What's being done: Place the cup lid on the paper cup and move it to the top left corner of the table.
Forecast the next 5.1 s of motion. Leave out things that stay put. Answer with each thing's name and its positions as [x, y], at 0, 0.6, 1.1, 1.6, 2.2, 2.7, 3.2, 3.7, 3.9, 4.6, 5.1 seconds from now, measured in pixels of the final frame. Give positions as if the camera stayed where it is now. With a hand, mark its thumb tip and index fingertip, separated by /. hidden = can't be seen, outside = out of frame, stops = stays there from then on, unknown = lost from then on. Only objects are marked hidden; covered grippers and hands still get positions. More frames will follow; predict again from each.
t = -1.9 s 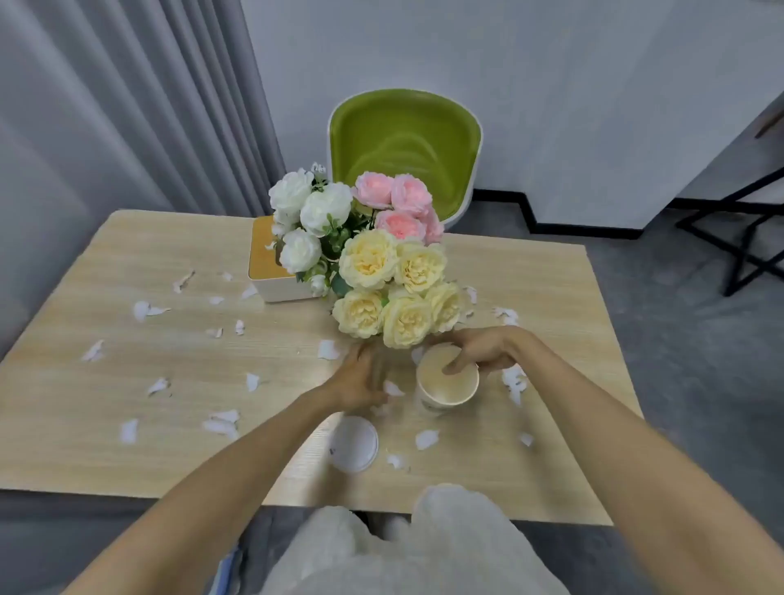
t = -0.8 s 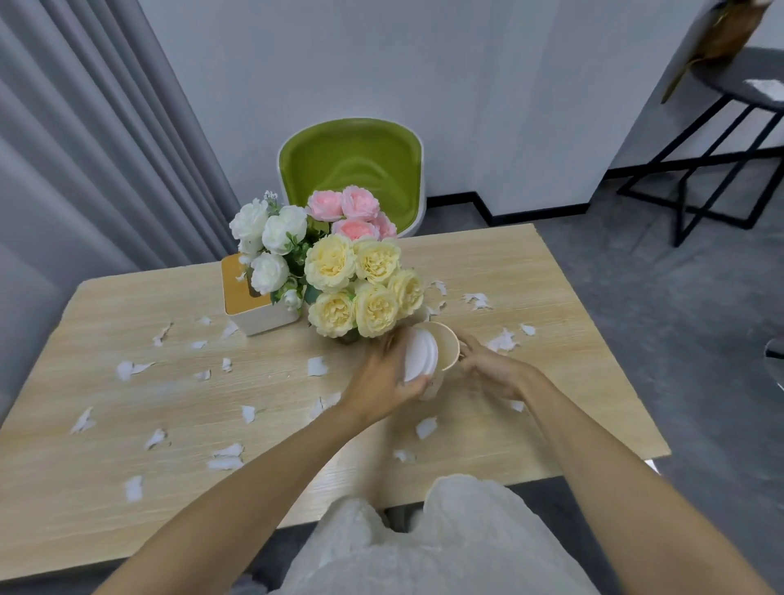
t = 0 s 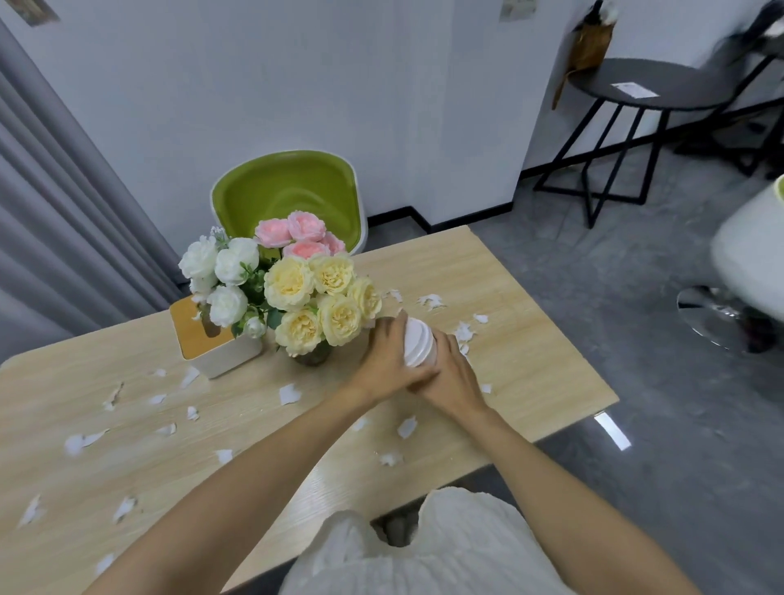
white paper cup: [421, 364] [434, 378] [451, 386] [447, 394] [452, 391] [451, 393] [409, 413] [230, 471] [149, 464] outside [0, 365]
white cup lid: [416, 342] [431, 355] [447, 362] [449, 363] [453, 358] [453, 359] [403, 370] [184, 437] [90, 434] outside outside
left hand: [438, 365]/[405, 315] [444, 367]/[430, 313] [438, 344]/[421, 336] [450, 365]/[428, 350] [438, 351]/[436, 355] [440, 351]/[431, 352] [426, 403]/[385, 359] [234, 449]/[162, 423] [150, 442]/[61, 439] outside outside
right hand: [407, 380]/[425, 332] [416, 388]/[444, 337] [426, 398]/[454, 342] [471, 372]/[457, 359] [468, 347]/[457, 345] [470, 347]/[461, 344] [411, 366]/[407, 364] [199, 430]/[201, 427] [105, 426]/[112, 417] outside outside

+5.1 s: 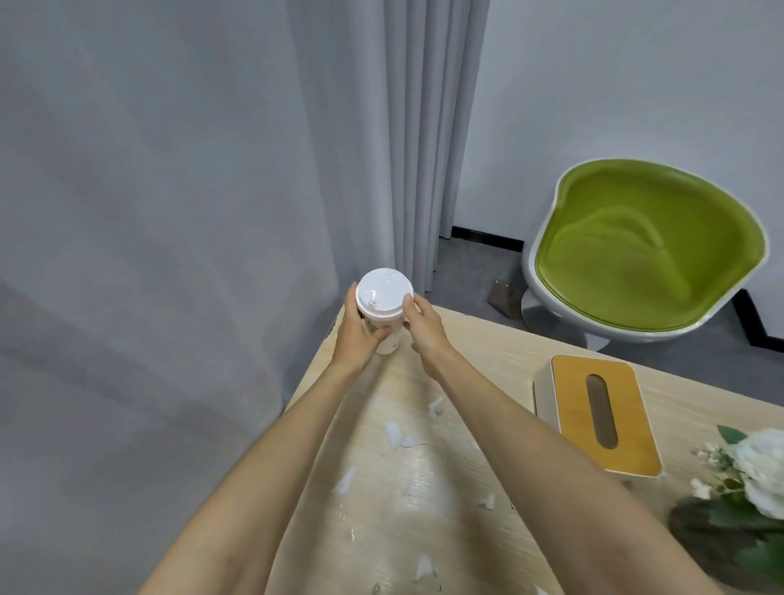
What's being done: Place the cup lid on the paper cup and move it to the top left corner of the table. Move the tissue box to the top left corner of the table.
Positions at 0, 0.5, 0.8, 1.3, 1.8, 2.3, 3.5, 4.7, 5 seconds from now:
tissue box with wooden top: [598, 415] [598, 415] [598, 415] [592, 412] [590, 411] [492, 409] [327, 394] stops
left hand: [392, 332]/[367, 283] [386, 338]/[355, 300] [403, 387]/[386, 372] [573, 421]/[543, 400] [579, 434]/[558, 401] [494, 433]/[461, 408] [309, 410]/[294, 387] [292, 513]/[305, 497] [331, 499]/[345, 491]
right hand: [406, 294]/[402, 291] [399, 301]/[413, 293] [467, 336]/[495, 316] [619, 433]/[656, 420] [599, 434]/[633, 440] [507, 449]/[545, 445] [376, 445]/[361, 414] [357, 495]/[347, 495] [418, 488]/[406, 480]

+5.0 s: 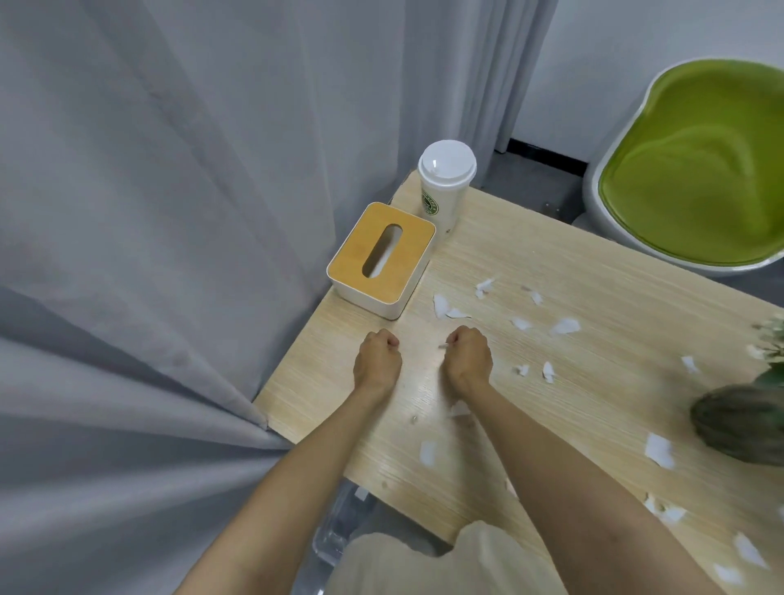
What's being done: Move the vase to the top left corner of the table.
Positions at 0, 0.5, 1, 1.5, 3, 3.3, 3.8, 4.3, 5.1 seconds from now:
vase of roses: [744, 411] [744, 411] [744, 411] outside [750, 287] [443, 293] [311, 316] [320, 307] [319, 337]
left hand: [383, 347]/[395, 344] [517, 369]/[521, 364] [674, 504]/[652, 455] [779, 489]/[742, 401] [653, 436]/[577, 325] [444, 415]/[382, 348] [345, 395]/[285, 361] [353, 382]/[298, 349] [352, 392]/[310, 370]
right hand: [462, 350]/[451, 344] [570, 394]/[576, 380] [713, 534]/[753, 511] [721, 474]/outside [552, 420]/[625, 334] [401, 432]/[423, 352] [317, 428]/[326, 350] [325, 410]/[335, 338] [349, 406]/[351, 372]

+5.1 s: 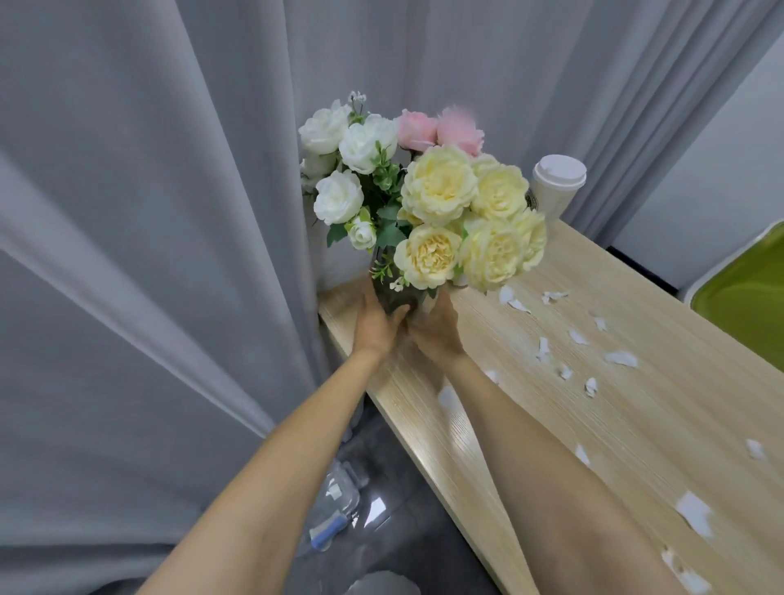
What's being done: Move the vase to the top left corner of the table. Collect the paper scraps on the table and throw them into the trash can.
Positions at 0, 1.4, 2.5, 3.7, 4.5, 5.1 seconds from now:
vase of roses: [416, 215] [443, 232] stops
bunch of white paper scraps: [554, 296] [554, 296] [548, 299] [616, 355] [615, 368] [596, 393]
forked white paper scrap: [512, 298] [512, 298] [515, 301] [580, 353] hidden hidden
left hand: [405, 310]/[378, 279] [483, 365]/[494, 367] [520, 303]/[517, 282] [576, 347]/[580, 346] [566, 347]/[574, 343] [550, 390]/[556, 391]
right hand: [402, 310]/[416, 283] [515, 374]/[518, 378] [562, 302]/[550, 297] [635, 356]/[619, 348] [621, 379]/[608, 368] [610, 409]/[595, 405]

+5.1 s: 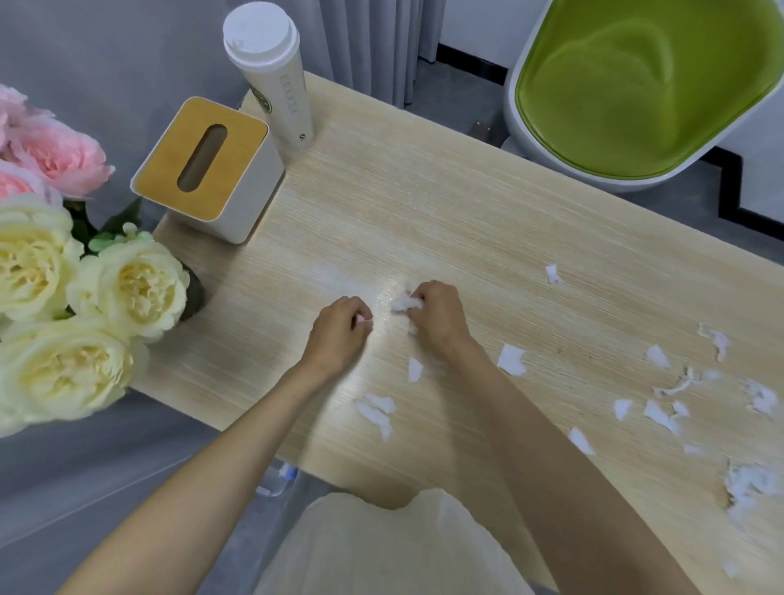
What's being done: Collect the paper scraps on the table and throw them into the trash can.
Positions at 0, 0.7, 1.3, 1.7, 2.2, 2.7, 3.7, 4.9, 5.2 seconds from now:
bunch of white paper scraps: [407, 302] [453, 374] [466, 372] [489, 402] [546, 452] [583, 466] [622, 390] [706, 426] [707, 490]
long white paper scrap: [376, 412] [378, 408] [350, 370] hidden hidden hidden hidden hidden hidden
square white paper scrap: [511, 359] [511, 359] [511, 359] [511, 359] [511, 359] [511, 359] [563, 284] hidden hidden
left hand: [366, 321]/[369, 321] [372, 420]/[368, 421] [350, 372]/[349, 365] [474, 371]/[478, 369] [455, 397]/[450, 384] [517, 428]/[512, 430] [562, 296]/[565, 274] [640, 428]/[654, 405] [564, 462]/[577, 451]
right hand: [424, 308]/[412, 310] [440, 371]/[447, 362] [465, 365]/[456, 356] [480, 356]/[469, 365] [524, 418]/[516, 411] [562, 433]/[561, 425] [600, 370]/[593, 370] [668, 394]/[660, 386] [650, 439]/[644, 434]

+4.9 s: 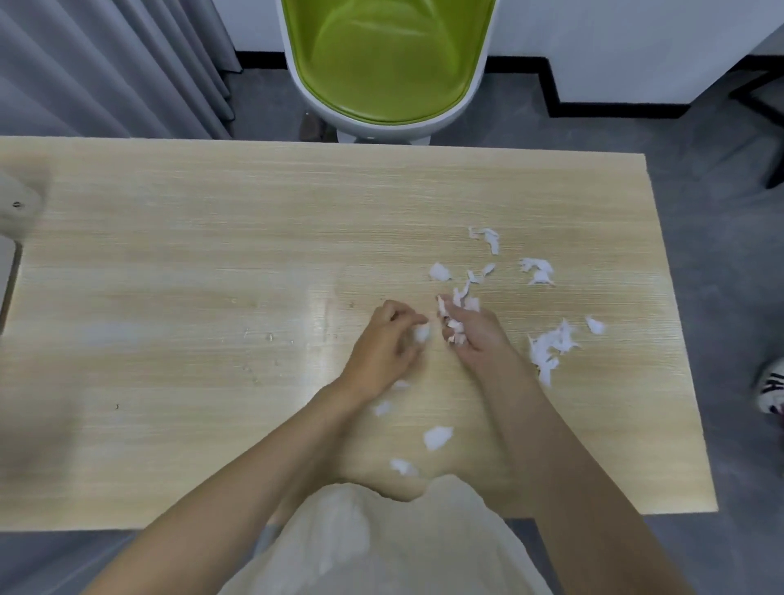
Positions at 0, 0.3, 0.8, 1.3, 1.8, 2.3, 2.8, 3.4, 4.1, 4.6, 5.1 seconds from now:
bunch of white paper scraps: [453, 321] [456, 370] [462, 416] [449, 431] [477, 420] [521, 375] [551, 289] [537, 272] [479, 286] [460, 313] [501, 311]
left hand: [418, 346]/[425, 321] [387, 404]/[396, 388] [407, 455]/[411, 449] [399, 465]/[397, 462] [439, 403]/[435, 408] [540, 387]/[536, 380] [485, 308]/[427, 272] [482, 274]/[494, 267] [446, 316]/[447, 298] [456, 326]/[467, 317] [458, 311]/[458, 299]
right hand: [443, 304]/[438, 300] [435, 351]/[429, 349] [443, 429]/[464, 433] [439, 435]/[455, 442] [452, 388]/[438, 406] [506, 345]/[494, 357] [535, 289]/[533, 291] [533, 274]/[538, 274] [467, 283]/[467, 276] [460, 323]/[461, 321] [495, 312]/[486, 313]

